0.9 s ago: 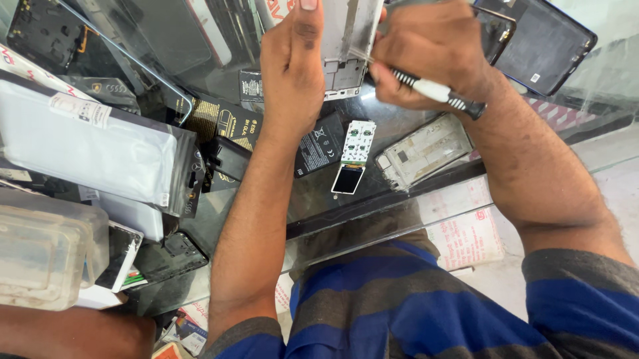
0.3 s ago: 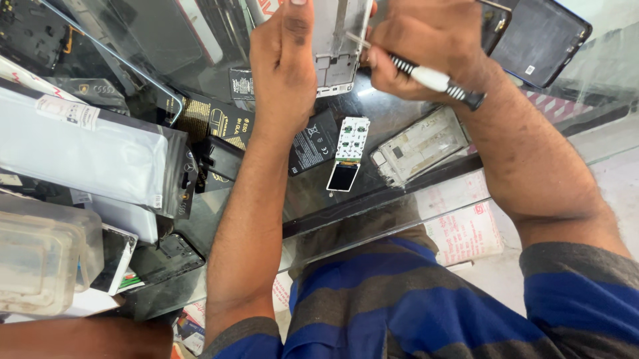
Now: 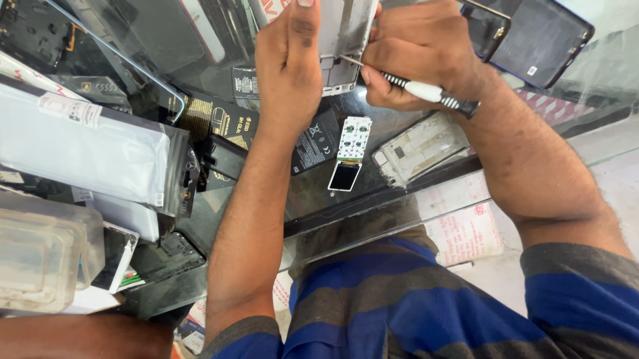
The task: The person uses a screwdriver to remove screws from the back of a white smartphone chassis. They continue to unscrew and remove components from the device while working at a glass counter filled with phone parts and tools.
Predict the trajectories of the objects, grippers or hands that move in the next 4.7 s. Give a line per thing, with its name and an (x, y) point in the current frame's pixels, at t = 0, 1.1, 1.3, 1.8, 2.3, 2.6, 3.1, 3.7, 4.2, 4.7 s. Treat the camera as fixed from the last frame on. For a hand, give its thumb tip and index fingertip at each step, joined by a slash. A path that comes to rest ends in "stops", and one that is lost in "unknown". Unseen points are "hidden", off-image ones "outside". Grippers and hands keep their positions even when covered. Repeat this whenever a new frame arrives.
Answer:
left hand: outside/(305, 47) outside/(307, 50) outside/(306, 51) outside/(306, 51) outside/(308, 51) outside/(308, 53) outside/(311, 49) outside/(310, 49) outside/(319, 39) outside/(304, 48)
right hand: (374, 53)/(388, 60) (373, 57)/(389, 63) (373, 53)/(384, 57) (373, 53)/(386, 56) (372, 54)/(384, 55) (369, 56)/(382, 62) (372, 47)/(380, 48) (364, 57)/(369, 57) (359, 57)/(368, 53) (365, 53)/(377, 54)

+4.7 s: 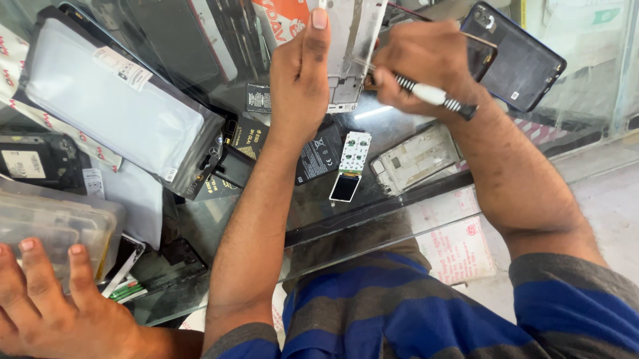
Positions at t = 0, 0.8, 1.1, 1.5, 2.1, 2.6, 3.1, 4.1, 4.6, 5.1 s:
black and white screwdriver: (421, 91) (419, 93) (410, 104) (415, 94) (407, 104) (416, 96) (422, 89) (406, 106) (414, 95) (415, 93)

